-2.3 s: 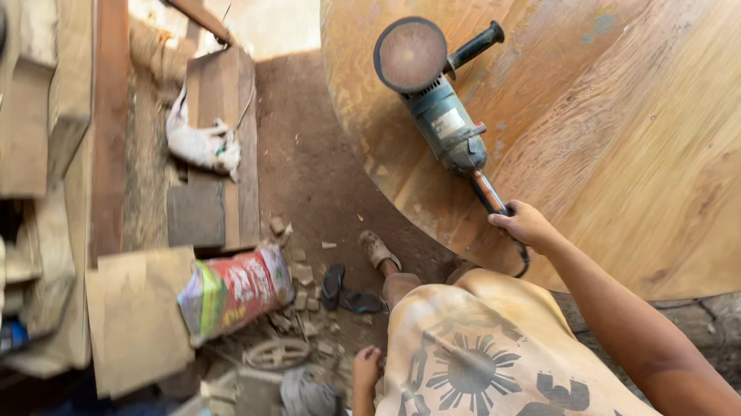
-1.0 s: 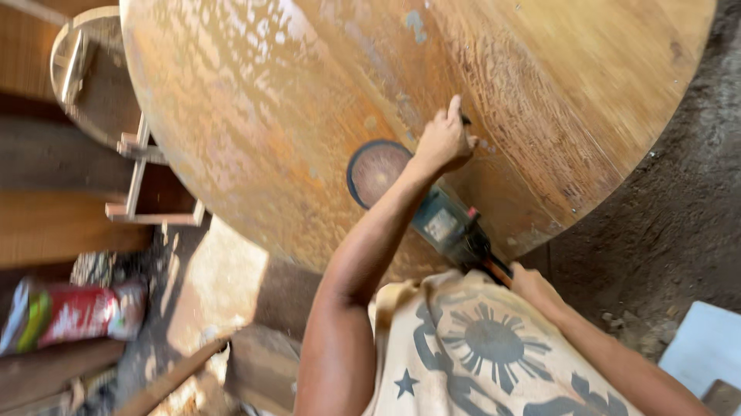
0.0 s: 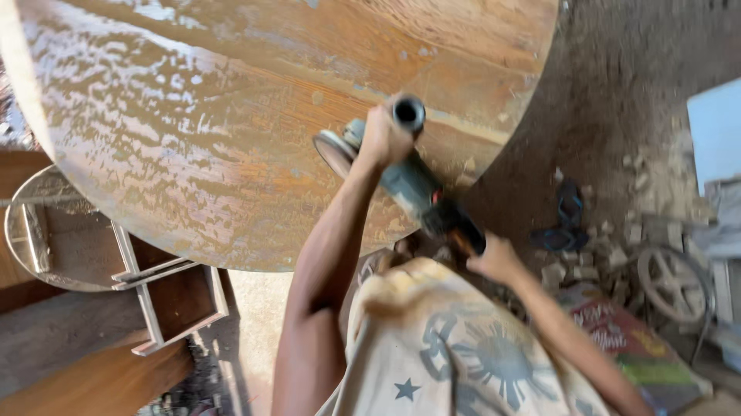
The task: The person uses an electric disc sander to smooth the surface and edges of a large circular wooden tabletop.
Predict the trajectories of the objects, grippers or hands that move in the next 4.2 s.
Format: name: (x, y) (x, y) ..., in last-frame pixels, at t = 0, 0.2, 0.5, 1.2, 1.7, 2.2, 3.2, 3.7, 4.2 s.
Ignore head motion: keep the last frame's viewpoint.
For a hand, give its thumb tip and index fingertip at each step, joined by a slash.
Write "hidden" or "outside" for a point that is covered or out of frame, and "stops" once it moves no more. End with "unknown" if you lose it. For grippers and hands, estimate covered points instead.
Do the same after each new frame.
teal electric disc sander: (411, 185) (418, 234) (391, 281) (328, 299) (354, 252) (299, 288) (255, 342) (171, 304) (251, 336)
left hand: (420, 124)/(420, 109) (420, 200)/(427, 174) (380, 258)/(376, 242) (303, 280)/(299, 260) (271, 283)/(256, 244) (226, 308)/(210, 301) (191, 335)/(188, 327) (106, 307)/(100, 300) (188, 314)/(186, 312)
right hand: (469, 263)/(477, 236) (472, 294)/(472, 281) (465, 321)/(457, 315) (399, 362)/(395, 335) (422, 328)/(435, 310) (346, 356)/(359, 312) (241, 385)/(279, 328) (202, 379)/(235, 314) (240, 388)/(272, 334)

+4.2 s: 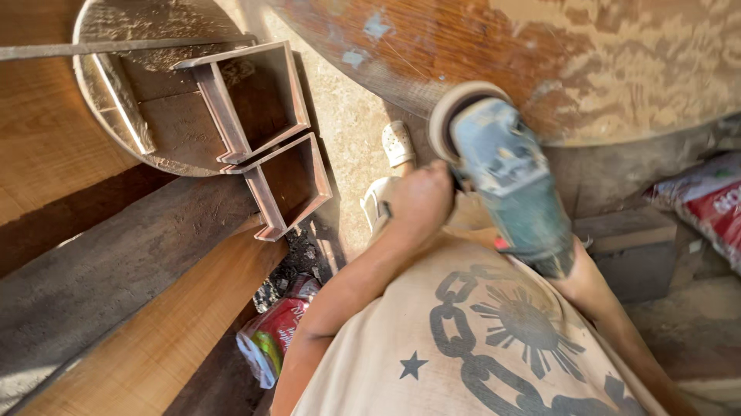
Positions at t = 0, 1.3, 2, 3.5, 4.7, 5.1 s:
teal electric disc sander: (521, 202) (469, 171) (541, 194) (517, 189) (491, 167) (584, 216)
left hand: (436, 179)/(432, 177) (396, 138)/(389, 118) (476, 160)/(466, 142) (443, 152)/(438, 135) (434, 135)/(417, 120) (527, 171)/(524, 153)
right hand: (516, 255)/(534, 201) (482, 253)/(501, 208) (544, 279)/(570, 243) (511, 265)/(537, 242) (498, 249)/(525, 213) (564, 282)/(586, 266)

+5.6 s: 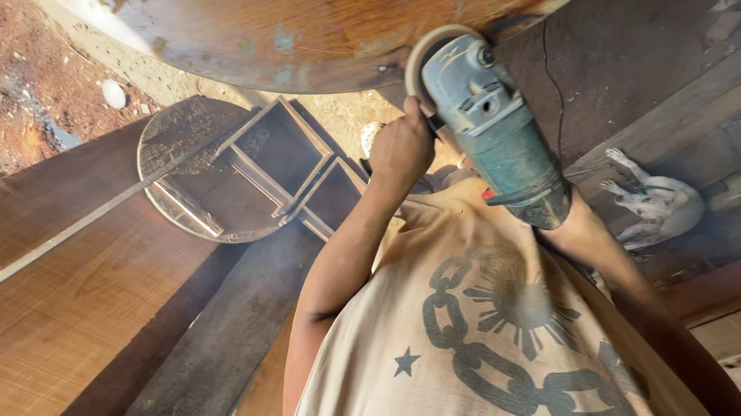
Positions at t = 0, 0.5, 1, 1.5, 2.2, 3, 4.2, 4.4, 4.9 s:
teal electric disc sander: (505, 141) (439, 146) (548, 127) (494, 134) (507, 142) (357, 192) (491, 174) (430, 182) (344, 190)
left hand: (419, 125)/(411, 108) (376, 130)/(351, 118) (479, 74)/(472, 66) (426, 103)/(411, 89) (429, 124)/(415, 101) (294, 193)/(275, 184) (412, 137)/(408, 133) (353, 164)/(347, 156) (272, 187)/(258, 177)
right hand: (525, 212)/(546, 179) (469, 221)/(497, 173) (535, 215)/(570, 177) (502, 213)/(523, 174) (529, 222)/(553, 179) (391, 248)/(404, 210) (488, 237)/(520, 198) (449, 250)/(467, 210) (391, 257)/(414, 207)

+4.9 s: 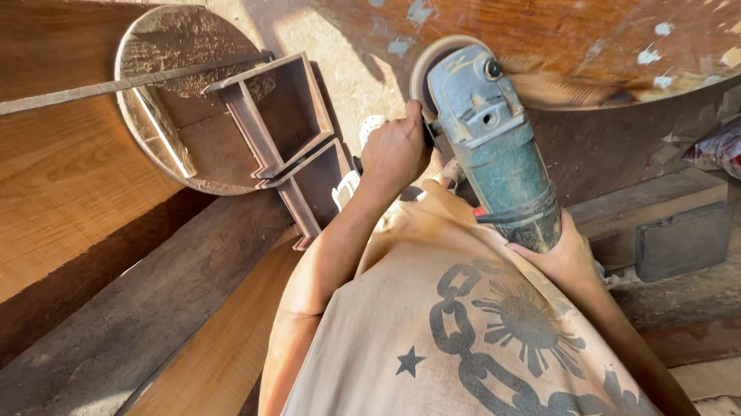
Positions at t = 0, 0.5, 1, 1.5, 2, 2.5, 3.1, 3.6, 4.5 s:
teal electric disc sander: (500, 162) (620, 183) (624, 190) (568, 162) (697, 217) (595, 191) (670, 204) (731, 226) (702, 222)
left hand: (421, 132)/(414, 116) (547, 130)/(548, 115) (578, 141)/(581, 121) (540, 116)/(527, 99) (682, 135)/(671, 130) (562, 142)/(555, 116) (627, 143)/(623, 125) (701, 157)/(692, 143) (650, 167)/(652, 148)
right hand: (513, 247)/(549, 202) (598, 265)/(641, 239) (594, 262)/(626, 235) (551, 247)/(584, 208) (635, 278)/(658, 264) (571, 263)/(598, 236) (632, 277)/(656, 256) (666, 288)/(691, 273) (665, 292)/(701, 270)

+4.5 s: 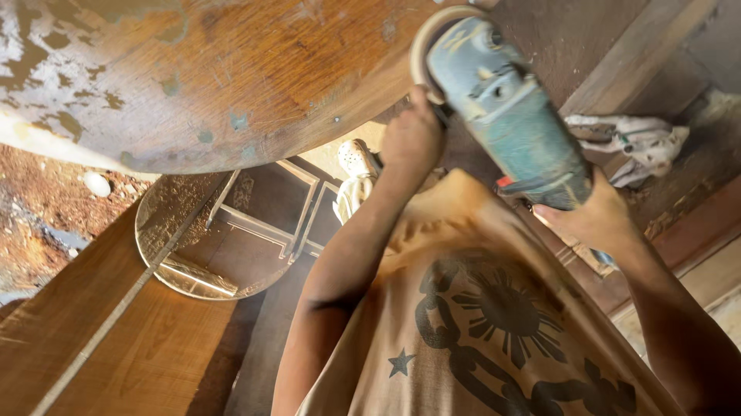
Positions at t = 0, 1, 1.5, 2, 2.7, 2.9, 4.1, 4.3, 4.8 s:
teal electric disc sander: (518, 129) (291, 238) (390, 194) (495, 152) (280, 248) (333, 226) (351, 221) (299, 228) (394, 195)
left hand: (431, 118)/(418, 102) (237, 257)/(215, 261) (325, 208)/(302, 204) (399, 144)/(396, 143) (238, 275)/(221, 279) (278, 245)/(262, 244) (284, 236)/(272, 233) (251, 253)/(233, 253) (321, 209)/(304, 198)
right hand: (536, 212)/(568, 165) (353, 285)/(366, 223) (446, 250)/(467, 195) (531, 222)/(538, 188) (343, 283)/(345, 231) (390, 273)/(397, 222) (408, 260)/(408, 214) (365, 270)/(367, 220) (448, 255)/(474, 200)

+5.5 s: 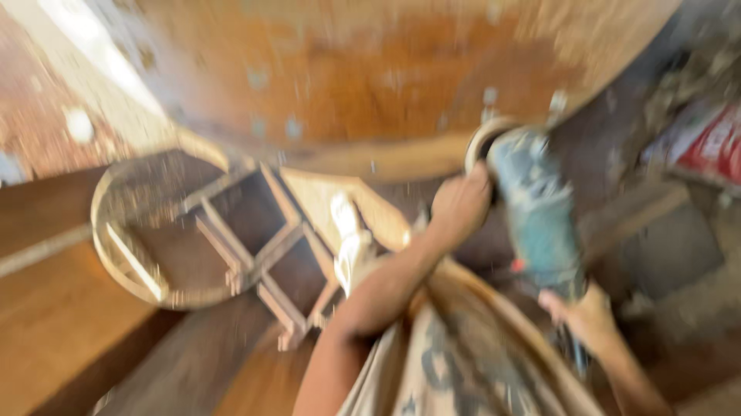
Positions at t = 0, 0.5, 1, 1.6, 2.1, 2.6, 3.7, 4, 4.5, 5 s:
teal electric disc sander: (542, 222) (353, 220) (427, 220) (593, 193) (473, 209) (593, 178) (535, 146) (547, 204) (445, 213) (337, 242)
left hand: (479, 185)/(477, 179) (288, 224)/(274, 210) (361, 213)/(344, 199) (531, 148)/(523, 144) (425, 192)/(410, 186) (521, 147)/(511, 135) (480, 124)/(461, 113) (483, 174)/(475, 159) (367, 209)/(366, 206) (278, 253)/(267, 249)
right hand: (543, 296)/(549, 287) (394, 281)/(408, 240) (455, 286)/(478, 244) (586, 269)/(599, 255) (503, 275)/(528, 235) (595, 250)/(614, 226) (551, 226)/(558, 210) (551, 273)/(559, 273) (471, 283)/(474, 256) (383, 307)/(397, 265)

